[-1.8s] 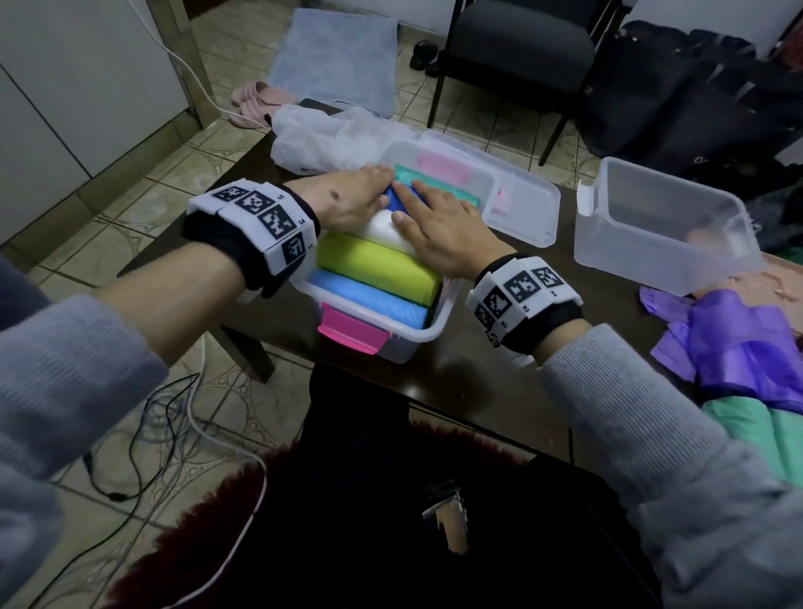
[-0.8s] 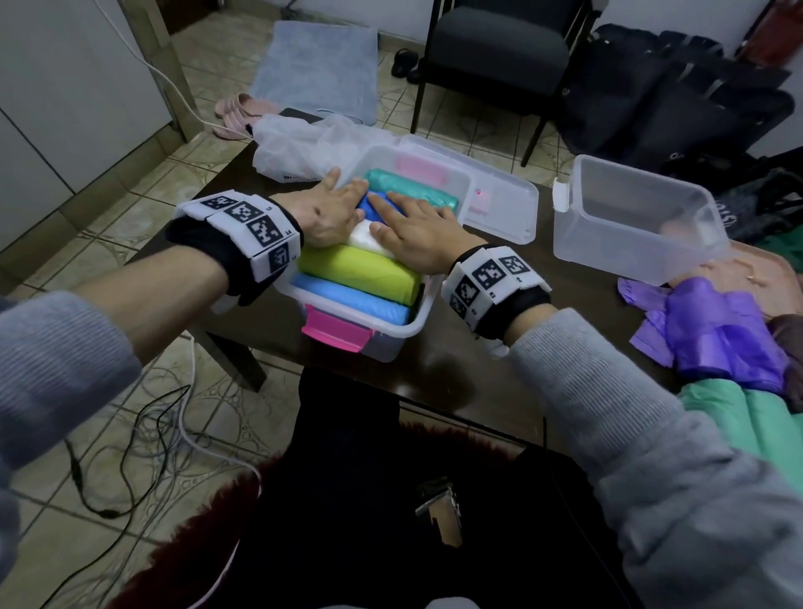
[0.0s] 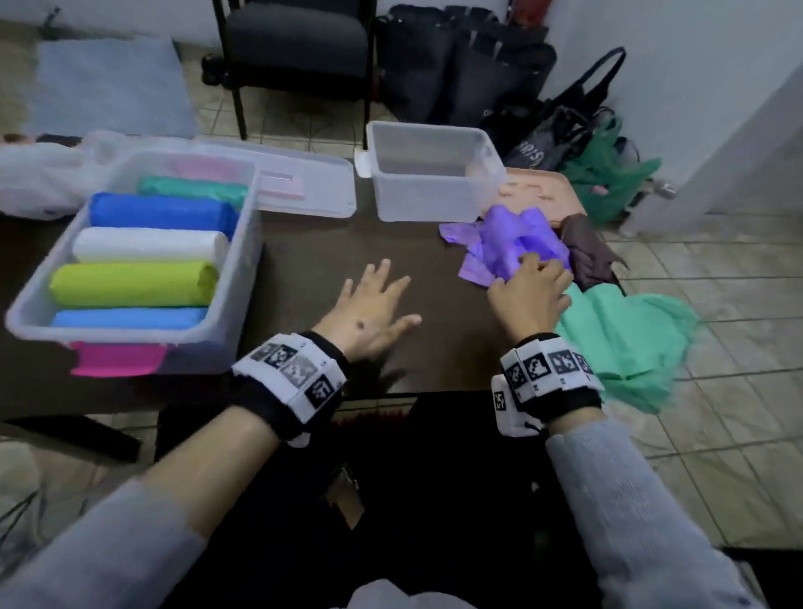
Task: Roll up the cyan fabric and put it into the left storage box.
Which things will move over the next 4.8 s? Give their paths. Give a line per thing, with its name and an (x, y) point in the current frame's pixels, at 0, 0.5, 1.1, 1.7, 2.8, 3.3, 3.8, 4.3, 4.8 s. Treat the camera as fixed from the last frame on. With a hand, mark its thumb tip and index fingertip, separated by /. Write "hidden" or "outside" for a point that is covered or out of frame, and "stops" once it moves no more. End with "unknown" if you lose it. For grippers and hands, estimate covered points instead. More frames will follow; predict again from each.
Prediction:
cyan-green fabric roll: (575, 324) (508, 327) (404, 310) (400, 305) (385, 312) (381, 335) (381, 347) stops
left hand: (417, 319)/(406, 276) (416, 353)/(399, 310) (359, 303)/(360, 291) (328, 317)/(374, 283) (365, 262)/(359, 287) (384, 284)/(371, 284) (374, 242)/(362, 230) (389, 302)/(387, 270) (387, 299)/(377, 262)
right hand: (510, 284)/(528, 265) (499, 319)/(530, 297) (432, 274)/(436, 281) (420, 302)/(435, 278) (421, 315)/(410, 295) (397, 350)/(383, 311) (388, 366)/(373, 326) (381, 369)/(378, 330) (378, 367)/(379, 333)

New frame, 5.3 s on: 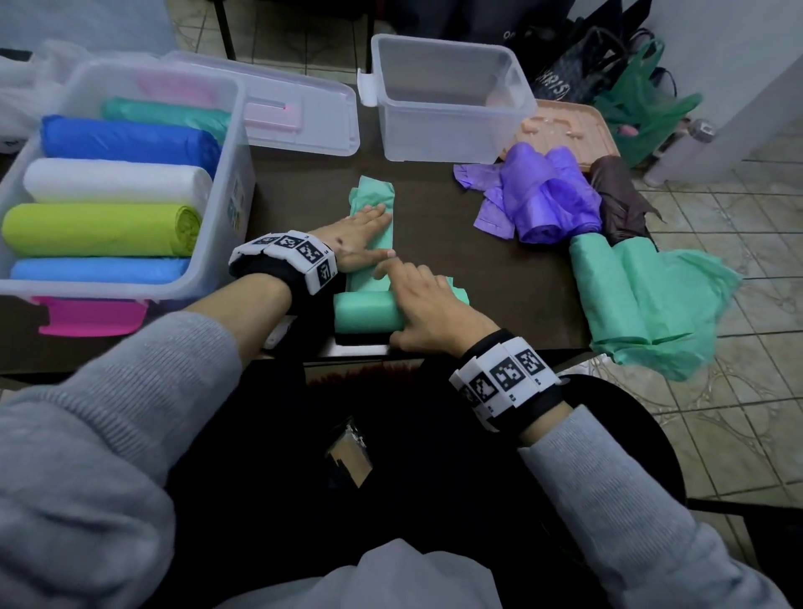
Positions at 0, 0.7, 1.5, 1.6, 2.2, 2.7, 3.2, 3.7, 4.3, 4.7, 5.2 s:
cyan-green fabric roll: (388, 310) (380, 293) (390, 273) (387, 271) (386, 269) (382, 285) (381, 274) (382, 255) (377, 253) (382, 263) (374, 262)
left hand: (393, 251)/(387, 209) (385, 226)/(384, 207) (375, 302)/(378, 257) (376, 298)/(376, 256) (378, 297)/(376, 241) (367, 304)/(373, 265) (373, 272)/(373, 247) (360, 284)/(366, 235) (361, 274)/(364, 235) (362, 277)/(367, 247) (359, 279)/(366, 246)
right hand: (393, 333)/(380, 280) (389, 303)/(384, 273) (388, 261)/(394, 247) (388, 256)/(396, 238) (381, 288)/(382, 251) (379, 291)/(382, 259) (386, 289)/(379, 252) (389, 255)/(387, 227) (383, 276)/(386, 236) (368, 292)/(390, 241) (357, 291)/(387, 256)

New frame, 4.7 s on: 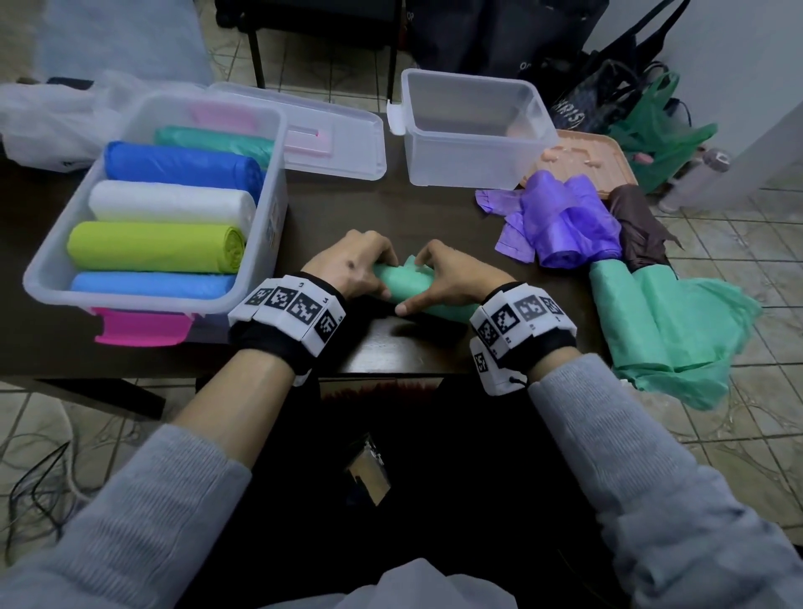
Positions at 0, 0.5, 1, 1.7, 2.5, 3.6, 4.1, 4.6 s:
cyan-green fabric roll: (408, 284) (400, 282) (388, 268) (142, 48) (155, 127) stops
left hand: (388, 297)/(393, 267) (386, 298)/(392, 267) (391, 227)/(394, 195) (100, 56)/(116, 129) (149, 121)/(129, 132) (109, 169)/(107, 202) (78, 203)/(88, 214) (38, 202)/(82, 230)
right hand: (394, 311)/(415, 262) (383, 310)/(412, 277) (379, 280)/(402, 263) (152, 88)/(186, 62) (159, 135)/(196, 118) (117, 205)/(159, 144) (231, 139)/(258, 110) (256, 160)/(252, 174)

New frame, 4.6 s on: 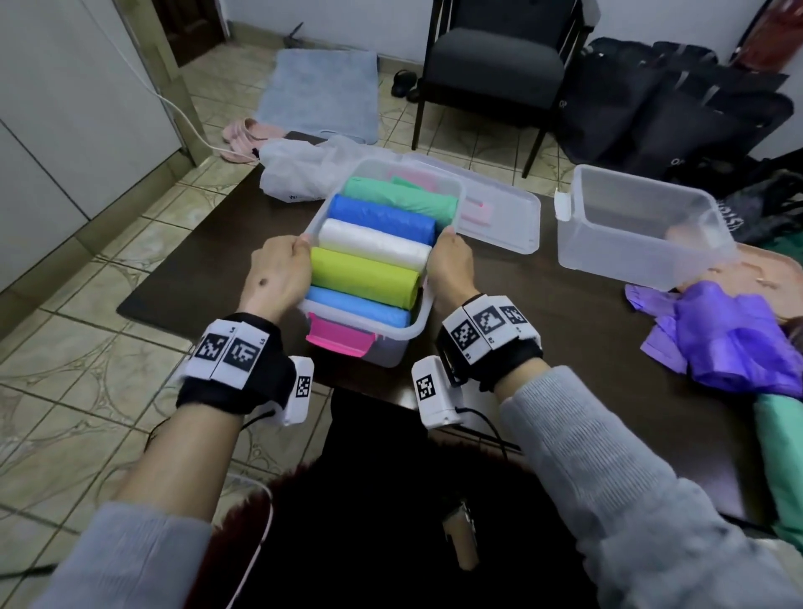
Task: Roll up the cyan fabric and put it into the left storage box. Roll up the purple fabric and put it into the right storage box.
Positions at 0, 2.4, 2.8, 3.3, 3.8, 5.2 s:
small clear box with white latches: (642, 230) (658, 226) (608, 243) (525, 270) stops
purple fabric roll: (710, 335) (710, 335) (710, 335) (710, 335) (726, 328) (674, 385)
left hand: (299, 233)/(311, 256) (554, 381)/(525, 334) (511, 389)/(446, 326) (508, 388)/(447, 327) (606, 428)/(578, 366) (628, 386)/(643, 355)
right hand: (451, 228)/(437, 235) (704, 252)/(718, 253) (667, 284)/(679, 283) (567, 301)/(591, 301) (694, 333)/(709, 326) (669, 408)/(688, 367)

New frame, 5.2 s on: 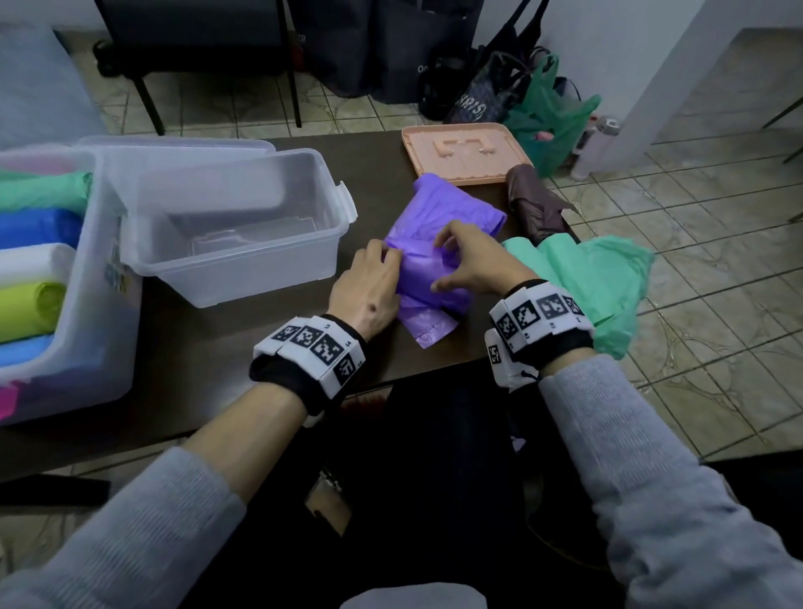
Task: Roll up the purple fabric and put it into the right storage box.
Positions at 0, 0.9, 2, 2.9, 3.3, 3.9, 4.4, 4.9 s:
purple fabric roll: (424, 270) (453, 238) (415, 301) (406, 281) (395, 318) (402, 342) (400, 332) (398, 329)
loose purple fabric roll: (459, 211) (456, 172) (474, 212) stops
left hand: (392, 290)/(394, 256) (394, 332)/(363, 275) (380, 322)/(371, 270) (411, 254)/(410, 253) (411, 257)/(394, 256) (432, 225)/(413, 210) (419, 176)/(386, 134) (399, 289)/(393, 256)
right hand: (433, 291)/(436, 249) (457, 190)/(477, 183) (410, 309)/(414, 279) (431, 303)/(411, 262) (411, 342)/(400, 291) (409, 366)/(393, 328) (404, 365)/(393, 313) (401, 367)/(386, 308)

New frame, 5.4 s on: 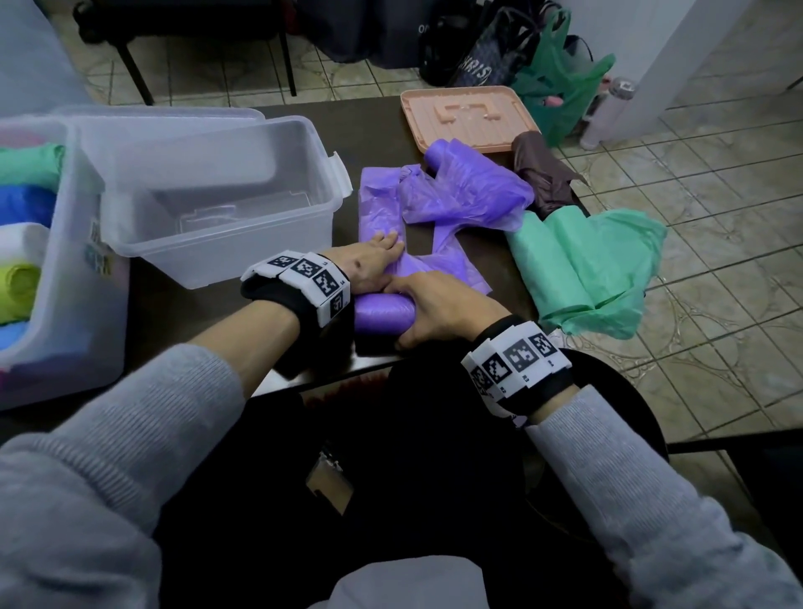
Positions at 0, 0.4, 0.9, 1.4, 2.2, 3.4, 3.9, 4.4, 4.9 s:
purple fabric roll: (390, 313) (391, 310) (402, 295) (389, 302) (395, 301) (386, 293) (383, 296) (362, 299) (325, 288)
left hand: (397, 277)/(395, 235) (394, 279)/(397, 235) (375, 303)/(392, 269) (363, 308)/(381, 278) (357, 315)/(372, 286) (361, 306)/(377, 273) (360, 293)/(366, 271) (331, 267)/(312, 257) (158, 225)/(145, 244)
right hand: (396, 344)/(379, 293) (391, 345)/(396, 303) (387, 298)/(398, 287) (394, 331)/(397, 277) (386, 291)/(395, 293) (374, 297)/(386, 286) (358, 296)/(377, 263) (345, 312)/(368, 292) (290, 288)/(326, 279)

